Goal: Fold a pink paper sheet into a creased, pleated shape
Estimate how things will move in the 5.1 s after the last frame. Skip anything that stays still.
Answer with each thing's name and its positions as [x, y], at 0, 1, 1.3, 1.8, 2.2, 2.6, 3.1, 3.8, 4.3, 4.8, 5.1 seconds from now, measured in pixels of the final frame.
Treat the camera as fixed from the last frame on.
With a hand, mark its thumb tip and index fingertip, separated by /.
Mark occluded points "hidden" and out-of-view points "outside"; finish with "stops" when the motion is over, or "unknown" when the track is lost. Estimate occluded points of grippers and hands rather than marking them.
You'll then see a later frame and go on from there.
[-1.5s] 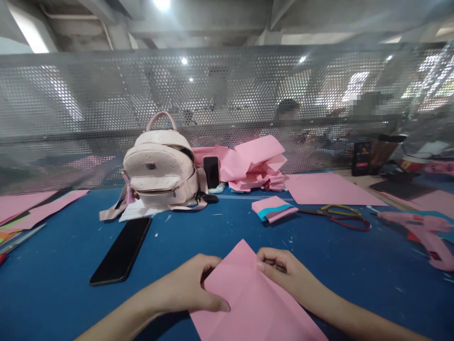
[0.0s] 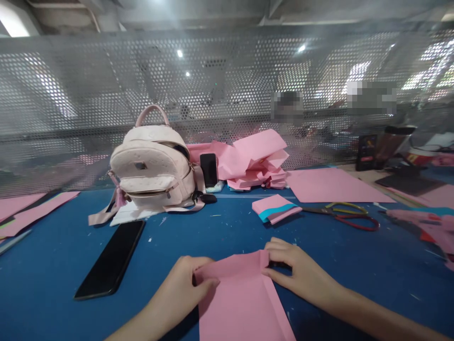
creased pink paper sheet: [241, 305] [245, 311] [247, 312] [246, 314] [241, 315] [235, 308] [234, 306] [233, 259] [292, 324] outside [245, 313]
left hand: [215, 280]/[213, 291] [231, 292]/[240, 288] [222, 296]/[227, 284] [206, 308]/[215, 289] [208, 269]/[211, 281] [202, 260]/[218, 247] [201, 255]/[214, 251] [195, 239]/[195, 237] unknown
right hand: [262, 267]/[270, 276] [264, 273]/[241, 270] [277, 276]/[250, 272] [290, 289]/[266, 276] [271, 259]/[260, 263] [267, 262]/[263, 269] [268, 257]/[260, 258] [268, 251]/[263, 249] [267, 270]/[280, 279] [263, 316]/[266, 313] [273, 297]/[263, 270]

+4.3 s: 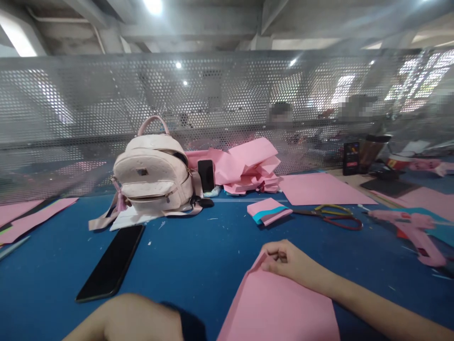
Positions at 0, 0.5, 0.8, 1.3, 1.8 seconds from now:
creased pink paper sheet: [280, 311] [272, 333] [239, 304] [238, 302] [239, 308]
right hand: [258, 265]/[270, 273] [255, 307]/[258, 304] [264, 289]/[255, 266] [257, 281]/[256, 269] [258, 286]/[267, 287]

